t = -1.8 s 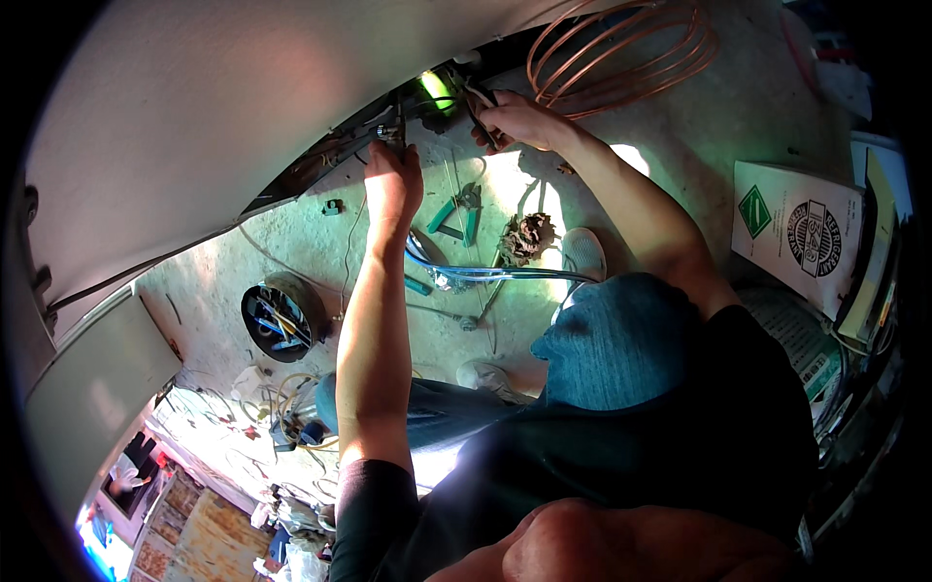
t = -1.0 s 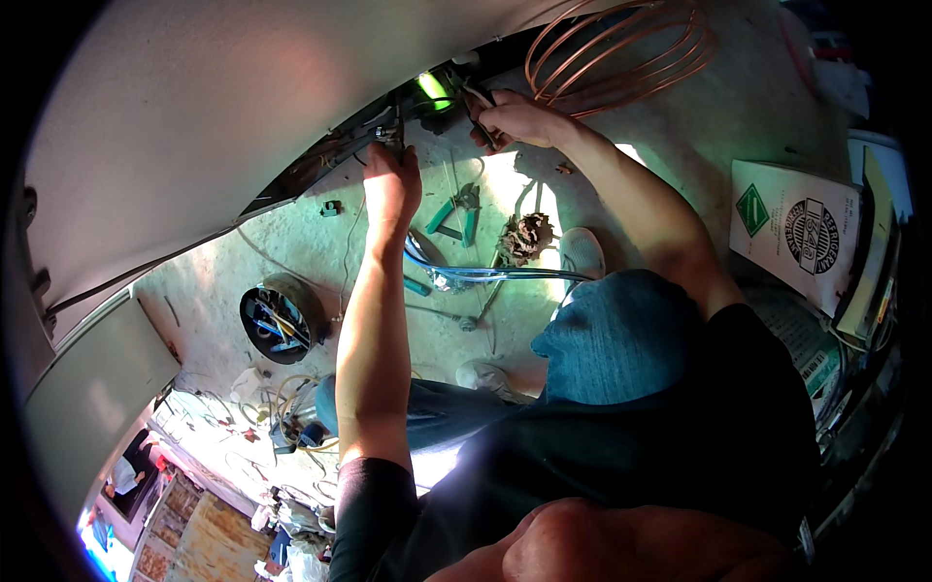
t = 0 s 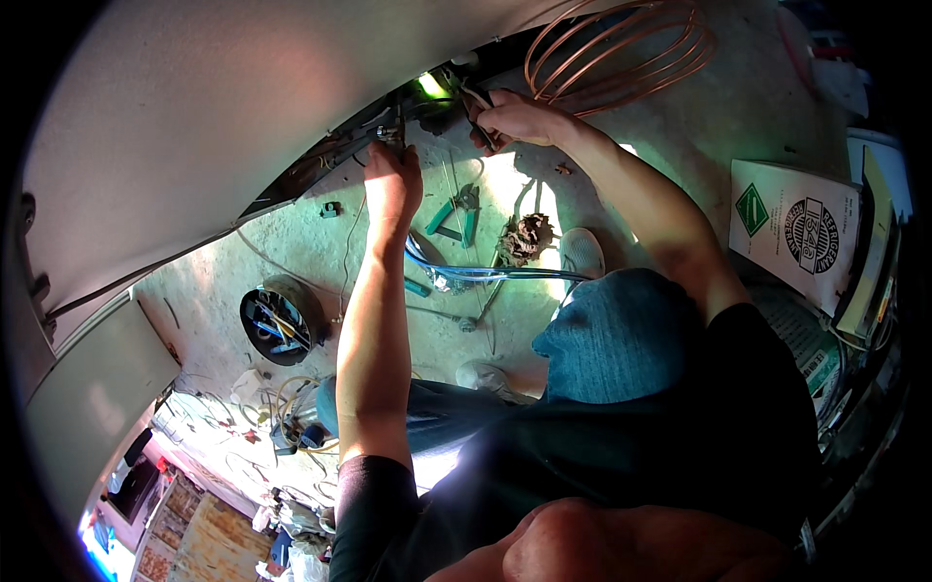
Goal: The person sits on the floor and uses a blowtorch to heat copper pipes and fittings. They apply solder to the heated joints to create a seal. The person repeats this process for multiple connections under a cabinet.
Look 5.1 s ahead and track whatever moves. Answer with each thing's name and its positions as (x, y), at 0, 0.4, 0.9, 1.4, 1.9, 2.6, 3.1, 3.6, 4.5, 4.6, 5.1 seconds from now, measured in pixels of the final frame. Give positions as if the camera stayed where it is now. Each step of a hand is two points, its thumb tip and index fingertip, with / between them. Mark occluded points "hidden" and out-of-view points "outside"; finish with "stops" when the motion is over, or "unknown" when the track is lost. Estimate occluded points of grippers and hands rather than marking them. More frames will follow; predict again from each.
brazing torch with blue hoses: (393, 141) (394, 141) (395, 141) (395, 138) (393, 140) (392, 142) (399, 197) (388, 234) (397, 139) (396, 138) (394, 166)
left hand: (412, 148)/(390, 152) (411, 147)/(390, 151) (412, 147)/(390, 151) (414, 147)/(391, 149) (412, 148)/(389, 152) (410, 150)/(388, 153) (416, 205)/(398, 207) (407, 237)/(392, 238) (415, 147)/(392, 147) (415, 147)/(392, 148) unknown

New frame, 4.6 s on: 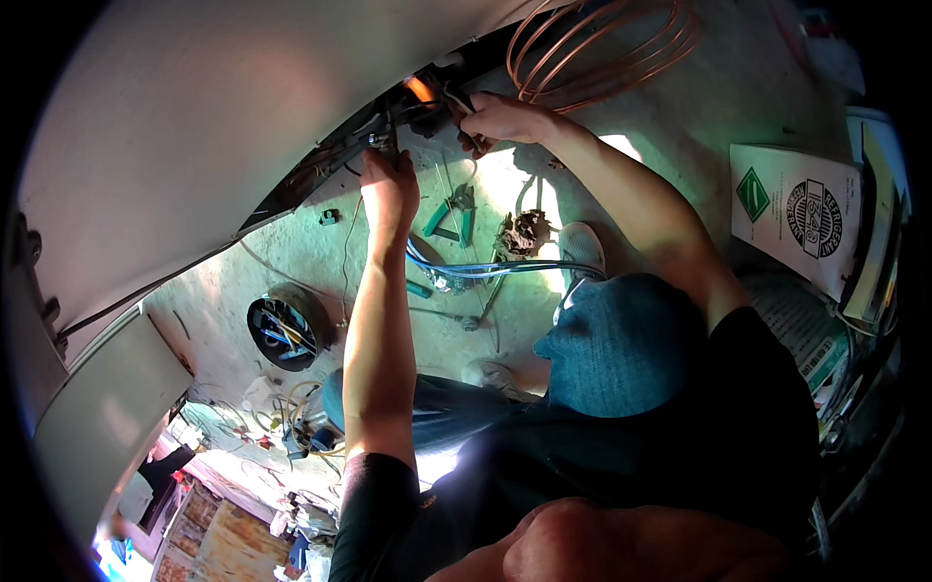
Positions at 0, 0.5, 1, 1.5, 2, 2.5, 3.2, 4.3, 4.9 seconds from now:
brazing torch with blue hoses: (386, 144) (385, 172) (384, 204) (377, 292) (377, 295) (386, 286) (421, 263) (541, 240) (588, 217)
dark-handled pliers: (459, 106) (458, 107) (458, 106) (458, 108) (459, 111) (526, 156) (595, 186) (588, 218) (588, 218)
thin brazing rod: (457, 207) (457, 207) (457, 207) (457, 207) (457, 207) (457, 207) (457, 207) (457, 207) (456, 229)
right hand: (462, 129)/(462, 129) (461, 129)/(462, 128) (462, 131)/(459, 126) (464, 130)/(469, 125) (462, 128)/(468, 125) (538, 191)/(538, 184) (609, 217)/(612, 205) (559, 304)/(538, 253) (601, 260)/(594, 208)

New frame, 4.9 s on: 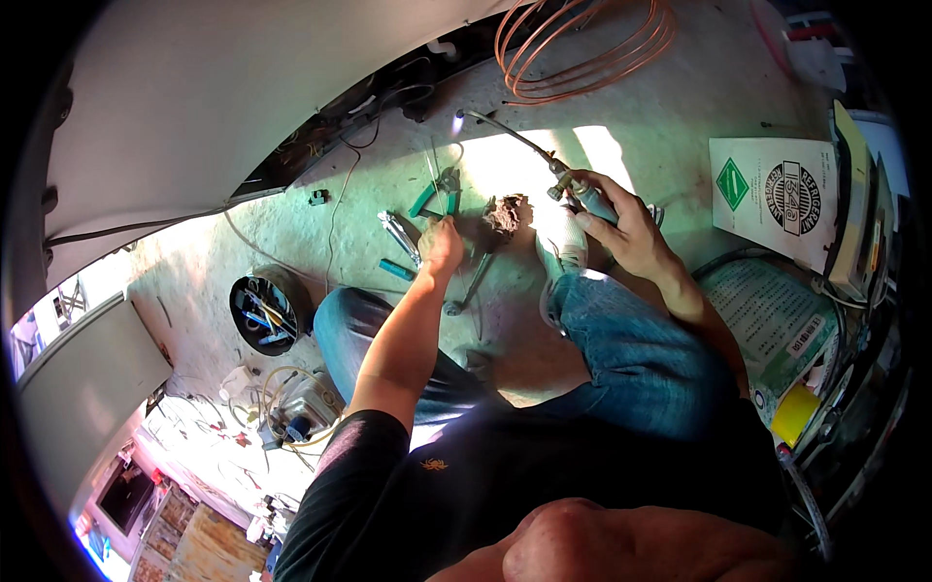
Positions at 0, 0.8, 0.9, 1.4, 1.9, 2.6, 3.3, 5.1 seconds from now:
brazing torch with blue hoses: (568, 180) (596, 135) (596, 129) (582, 106) (549, 138) (571, 139) (585, 143) (467, 209)
thin brazing rod: (441, 215) (447, 262) (437, 260) (354, 219) (310, 243) (314, 255) (351, 270) (402, 328)
left hand: (450, 229)/(450, 224) (417, 201)/(427, 190) (411, 197)/(416, 188) (349, 198)/(372, 201) (363, 197)/(392, 196) (347, 197)/(367, 179) (375, 185)/(384, 164) (486, 228)/(492, 218)
right hand: (582, 220)/(574, 173) (609, 171)/(596, 138) (605, 162)/(593, 129) (594, 137)/(585, 104) (553, 164)/(548, 128) (564, 165)/(562, 149) (583, 163)/(579, 145) (507, 254)/(503, 218)

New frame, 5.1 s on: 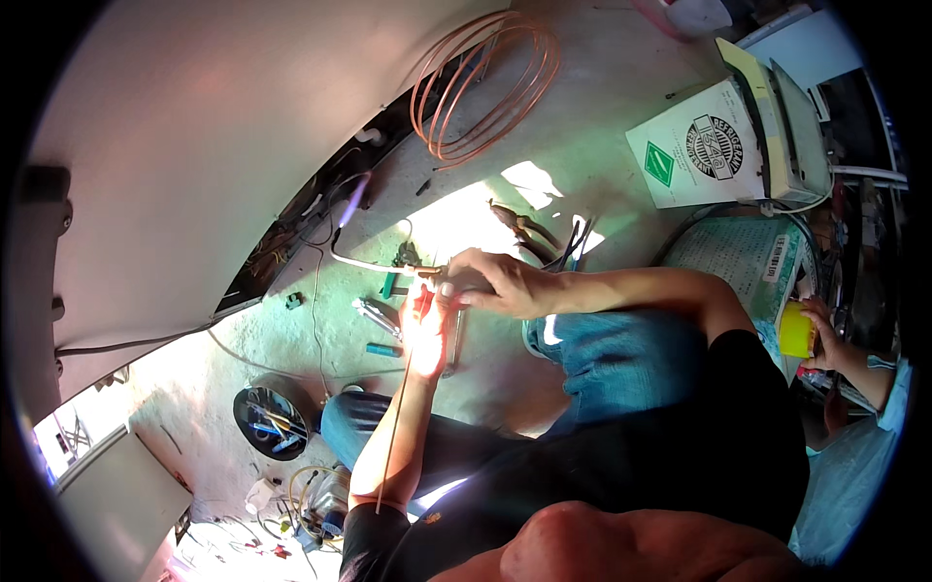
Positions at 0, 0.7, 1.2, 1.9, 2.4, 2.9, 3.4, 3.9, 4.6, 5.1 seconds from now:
brazing torch with blue hoses: (427, 272) (423, 299) (432, 289) (430, 298) (439, 297) (431, 305) (433, 330) (439, 342) (428, 356) (425, 353)
dark-handled pliers: (521, 227) (521, 227) (521, 227) (521, 227) (521, 227) (521, 227) (514, 224) (499, 208) (386, 150) (380, 148)
thin brazing rod: (400, 393) (401, 406) (405, 400) (410, 410) (419, 410) (418, 423) (433, 444) (439, 457) (438, 467) (437, 467)
coil of copper tubing: (482, 87) (526, 80) (669, 76) (668, 81) (667, 78) (649, 73) stops
left hand: (448, 283)/(451, 274) (434, 304)/(428, 298) (439, 295)/(431, 284) (440, 304)/(434, 291) (448, 307)/(440, 296) (442, 310)/(435, 301) (451, 333)/(446, 321) (461, 348)/(452, 336) (448, 359)/(439, 352) (446, 356)/(434, 349)
right hand: (473, 300)/(460, 271) (467, 66)/(466, 82) (665, 65)/(660, 67) (659, 83)/(655, 87) (664, 90)/(657, 91) (637, 89)/(634, 103) (535, 236)/(535, 224) (513, 210)/(517, 211) (393, 164)/(391, 150) (399, 173)/(391, 152)

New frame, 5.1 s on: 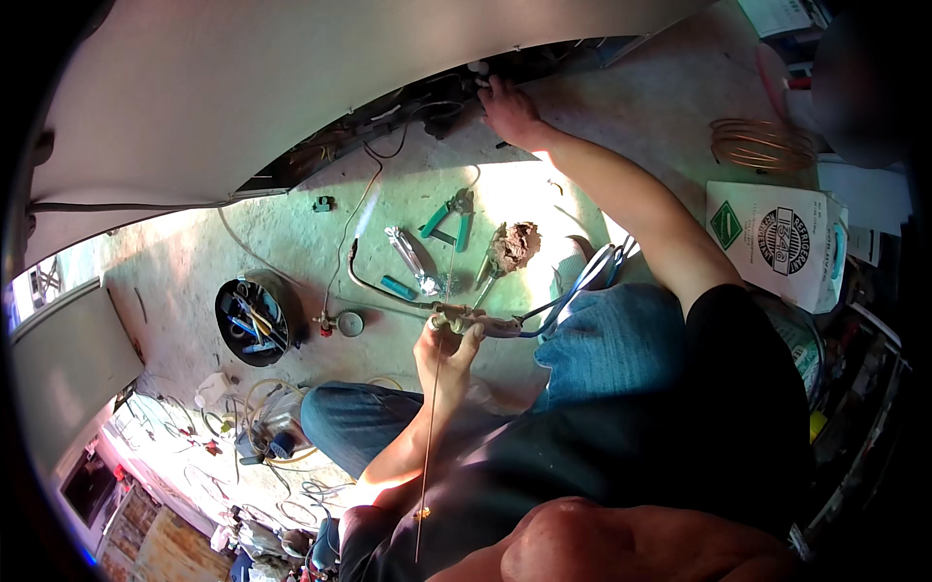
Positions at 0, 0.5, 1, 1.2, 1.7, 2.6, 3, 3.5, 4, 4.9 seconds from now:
brazing torch with blue hoses: (457, 314) (457, 311) (457, 311) (457, 308) (459, 304) (453, 304) (452, 305) (458, 306) (506, 276) (589, 148)
thin brazing rod: (428, 436) (430, 435) (432, 434) (432, 433) (431, 429) (426, 429) (428, 430) (429, 432) (457, 404) (328, 299)
left hand: (479, 326)/(468, 313) (481, 324)/(470, 311) (481, 322)/(471, 308) (482, 319)/(472, 307) (483, 316)/(472, 303) (476, 318)/(464, 303) (478, 317)/(466, 303) (481, 318)/(471, 303) (520, 294)/(514, 275) (385, 210)/(390, 189)
right hand: (485, 117)/(486, 93) (492, 122)/(486, 81) (501, 118)/(484, 78) (498, 121)/(484, 81) (478, 104)/(485, 84) (472, 97)/(469, 77) (477, 106)/(474, 73) (484, 106)/(487, 72) (542, 326)/(512, 262) (594, 165)/(596, 147)

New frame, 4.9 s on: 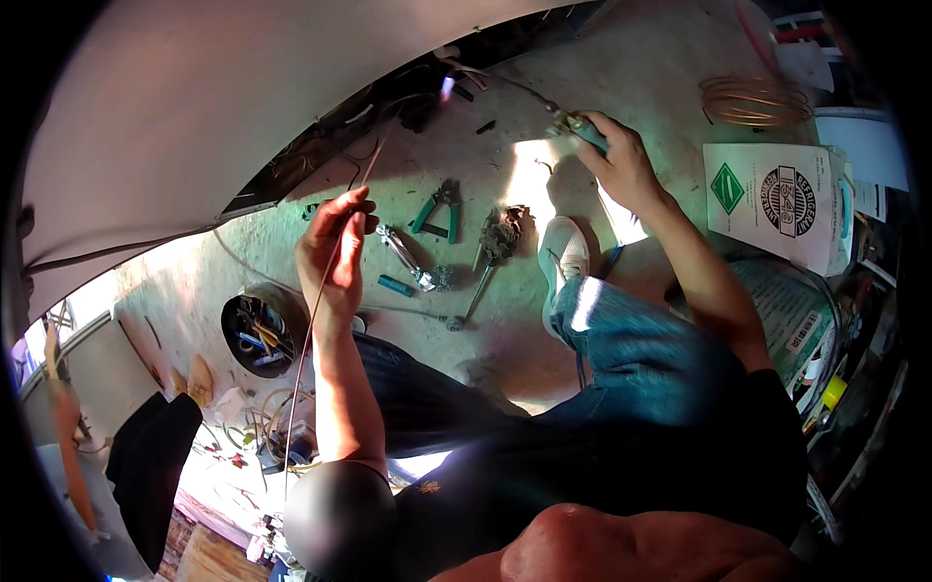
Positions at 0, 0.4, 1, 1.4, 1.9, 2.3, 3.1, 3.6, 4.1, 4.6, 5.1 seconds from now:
brazing torch with blue hoses: (568, 122) (495, 82) (473, 69) (472, 71) (473, 68) (471, 68) (484, 63) (477, 68) stops
thin brazing rod: (315, 308) (282, 290) (347, 269) (376, 266) (373, 254) (371, 254) (378, 269) (381, 273) (380, 272) (377, 267) (380, 263)
left hand: (359, 214)/(364, 192) (337, 166)/(344, 145) (375, 158)/(377, 141) (390, 149)/(391, 131) (395, 140)/(395, 124) (392, 144)/(391, 127) (396, 137)/(395, 119) stops
right hand: (576, 139)/(576, 120) (504, 96)/(515, 91) (484, 80)/(500, 75) (485, 81)/(500, 71) (486, 79)/(502, 71) (486, 80)/(503, 71) (490, 74)/(505, 62) (487, 77)/(501, 63) (485, 77)/(505, 68) (476, 78)/(500, 63) (474, 74)/(502, 60)

